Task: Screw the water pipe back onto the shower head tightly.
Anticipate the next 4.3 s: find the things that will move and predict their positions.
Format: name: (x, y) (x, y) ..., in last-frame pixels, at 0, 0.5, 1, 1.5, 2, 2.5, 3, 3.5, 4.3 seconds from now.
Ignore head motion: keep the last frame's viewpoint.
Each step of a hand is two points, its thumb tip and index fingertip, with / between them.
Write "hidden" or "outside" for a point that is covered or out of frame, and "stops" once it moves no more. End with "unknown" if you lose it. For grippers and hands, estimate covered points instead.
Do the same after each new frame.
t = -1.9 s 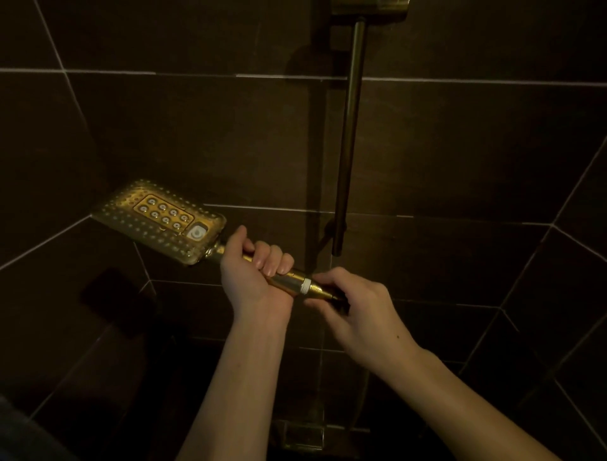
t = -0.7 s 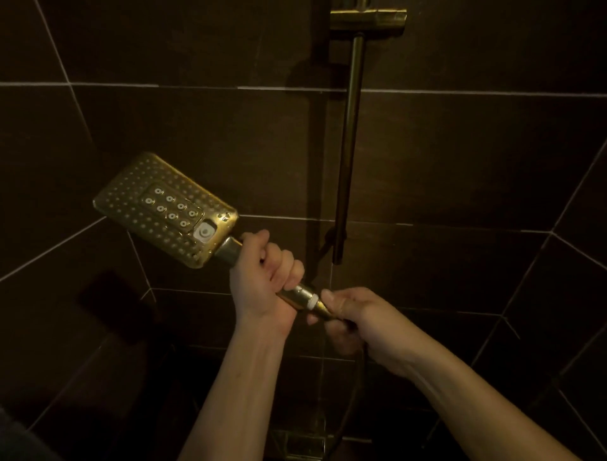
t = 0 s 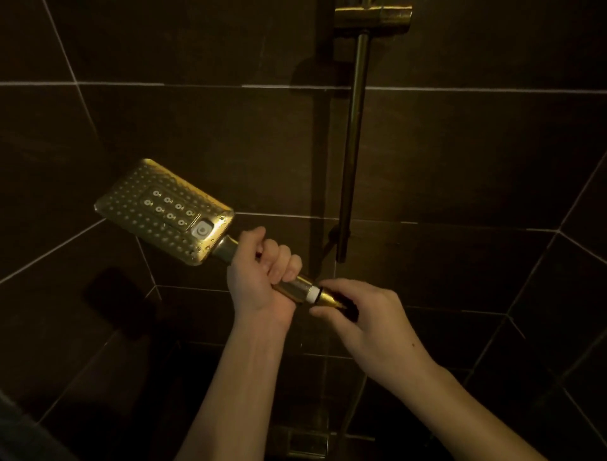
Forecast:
gold rectangular shower head: (186, 221) (182, 227) (187, 225) (188, 227) (197, 217) (211, 199) (197, 251) (189, 259) (160, 251)
metal shower hose with gold connector: (331, 300) (327, 300) (329, 309) (329, 309) (325, 320) (338, 325) (345, 296) (334, 298) (328, 300)
left hand: (267, 228)/(260, 249) (263, 230)/(255, 250) (267, 234)/(260, 259) (268, 235)/(260, 257) (277, 232)/(266, 259) (291, 224)/(278, 254) (270, 240)/(274, 246) (259, 243)/(252, 254) (248, 234)/(238, 255)
right hand: (312, 310)/(307, 284) (309, 314)/(310, 286) (312, 299)/(313, 311) (309, 306)/(312, 301) (317, 296)/(313, 325) (316, 313)/(314, 335) (333, 308)/(333, 262) (322, 317)/(315, 281) (316, 315)/(313, 279)

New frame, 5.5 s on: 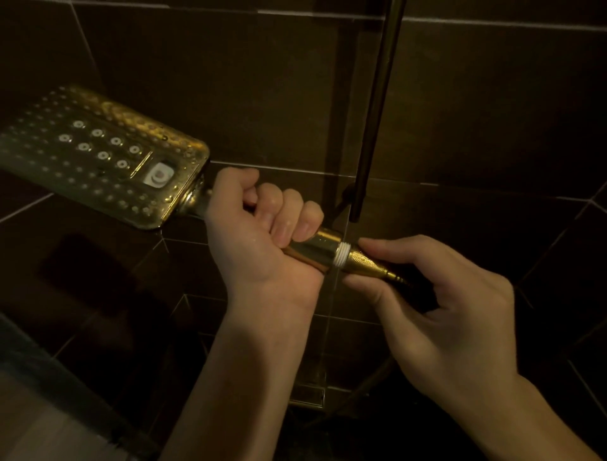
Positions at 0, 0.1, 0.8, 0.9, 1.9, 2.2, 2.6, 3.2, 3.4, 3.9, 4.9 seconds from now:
gold rectangular shower head: (138, 168) (136, 165) (157, 162) (158, 162) (180, 163) (177, 165) (172, 144) (192, 118) (217, 109) (257, 136) (303, 129)
metal shower hose with gold connector: (370, 266) (371, 268) (382, 255) (403, 262) (381, 235) (376, 231) (373, 225) (376, 243) (374, 263) (361, 280) (379, 291)
left hand: (264, 169)/(246, 203) (269, 171)/(247, 202) (284, 165)/(266, 195) (282, 165)/(264, 194) (283, 160)/(266, 185) (279, 160)/(265, 185) (280, 149)/(268, 178) (301, 144)/(295, 176) (310, 144)/(300, 177) (323, 162)/(340, 203) (359, 163)/(352, 217)
right hand: (352, 279)/(358, 241) (358, 274)/(363, 251) (378, 266)/(355, 267) (376, 278)/(373, 249) (370, 251)/(371, 215) (367, 245)/(369, 211) (367, 224)/(348, 216) (350, 248)/(349, 259) (365, 221)/(348, 259) (340, 277)/(335, 276) (342, 315)/(359, 296)

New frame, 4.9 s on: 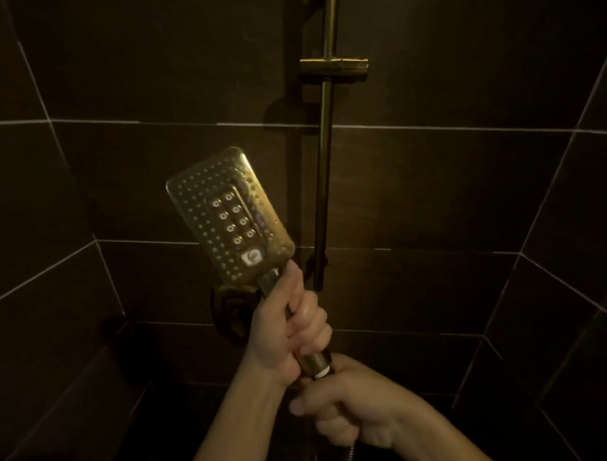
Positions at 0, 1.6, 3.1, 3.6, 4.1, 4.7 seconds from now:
gold rectangular shower head: (244, 240) (256, 248) (247, 237) (274, 258) (210, 279) (151, 380)
metal shower hose with gold connector: (326, 379) (340, 359) (313, 363) (298, 352) (286, 343) hidden
left hand: (295, 263)/(293, 311) (300, 263)/(305, 295) (284, 262)/(283, 290) (290, 275)/(301, 284) (244, 286)/(255, 289) (171, 396)/(168, 397)
right hand: (294, 409)/(308, 387) (314, 372)/(312, 359) (289, 383)/(291, 362) unknown

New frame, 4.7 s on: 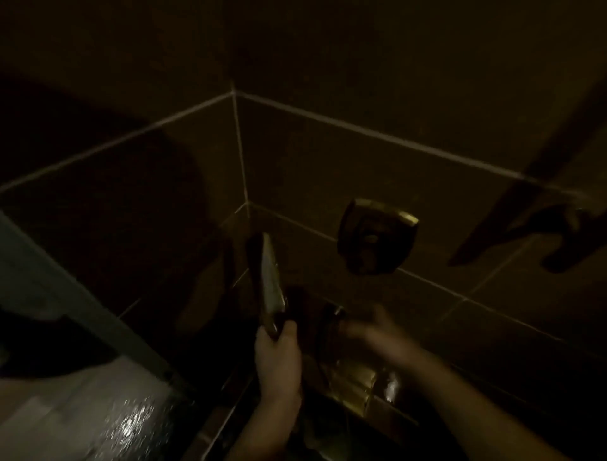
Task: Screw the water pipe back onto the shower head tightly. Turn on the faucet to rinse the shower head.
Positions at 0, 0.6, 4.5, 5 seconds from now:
gold rectangular shower head: (272, 290) (298, 355) (295, 386) (505, 322)
left hand: (293, 320)/(286, 315) (296, 389)/(291, 378) (319, 416)/(315, 409) (500, 380)/(510, 393)
right hand: (345, 336)/(353, 314) (361, 253)/(368, 266) (392, 339)/(399, 322) (493, 434)/(488, 408)

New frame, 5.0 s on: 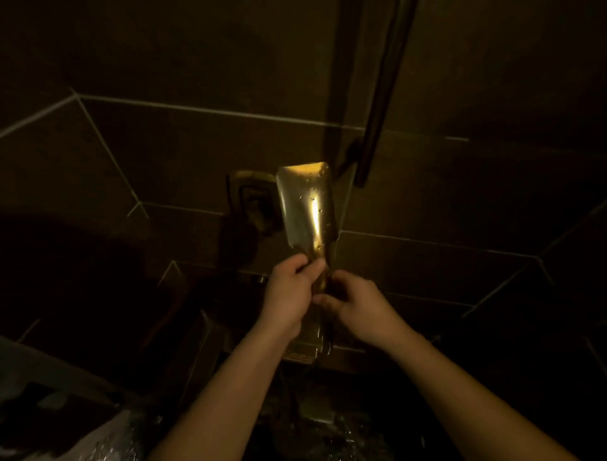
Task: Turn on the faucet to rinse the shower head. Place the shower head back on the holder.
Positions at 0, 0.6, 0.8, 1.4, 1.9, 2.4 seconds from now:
gold rectangular shower head: (312, 226) outside outside hidden hidden hidden
metal shower hose with gold connector: (322, 348) (442, 240) (485, 174) outside outside outside
left hand: (319, 265)/(327, 271) (425, 34)/(436, 20) outside outside outside outside
right hand: (314, 297)/(314, 285) (461, 117)/(454, 104) (528, 11)/outside outside outside outside

